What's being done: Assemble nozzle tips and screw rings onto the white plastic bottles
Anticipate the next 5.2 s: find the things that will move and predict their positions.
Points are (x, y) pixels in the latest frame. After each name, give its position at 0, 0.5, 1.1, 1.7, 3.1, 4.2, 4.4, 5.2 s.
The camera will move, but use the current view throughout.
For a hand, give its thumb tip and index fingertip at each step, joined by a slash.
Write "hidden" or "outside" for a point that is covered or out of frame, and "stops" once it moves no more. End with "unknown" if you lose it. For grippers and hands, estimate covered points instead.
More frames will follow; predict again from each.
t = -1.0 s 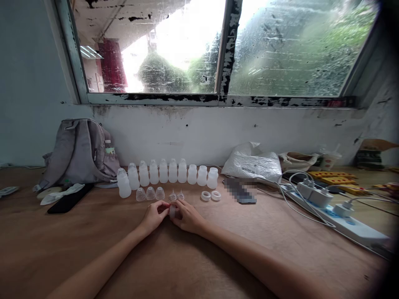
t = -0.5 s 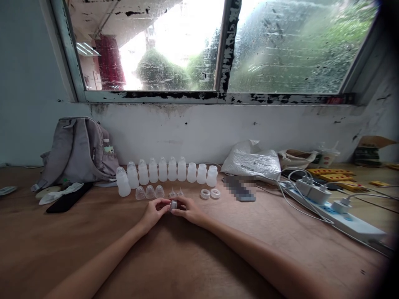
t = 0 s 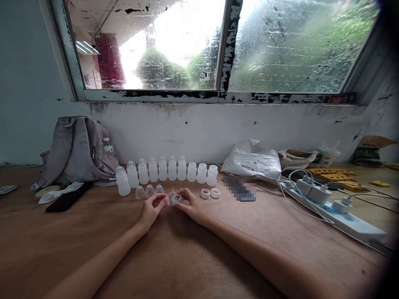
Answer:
clear nozzle tip: (168, 200) (180, 196) (192, 192) (190, 193) hidden (189, 194) stops
white screw ring: (177, 199) (196, 191) (200, 192) stops
white plastic bottle: (181, 170) (181, 170) (181, 170) (181, 170) (181, 170) (184, 172) (185, 172) (188, 219)
clear dome cap: (181, 159) (181, 159) (181, 159) (181, 159) (181, 159) (177, 164) (176, 165) (166, 218)
left hand: (167, 200)/(167, 197) (192, 191)/(193, 189) (194, 193)/(190, 184) (191, 194)/(191, 190) (199, 199)/(200, 192) (184, 165)/(185, 159) (183, 168)/(183, 159) (174, 223)/(173, 217)
right hand: (177, 204)/(176, 194) (198, 195)/(197, 187) (199, 196)/(200, 190) (200, 196)/(199, 188) (214, 195)/(211, 189) (214, 194)/(211, 188) (210, 195)/(208, 184) (194, 227)/(189, 207)

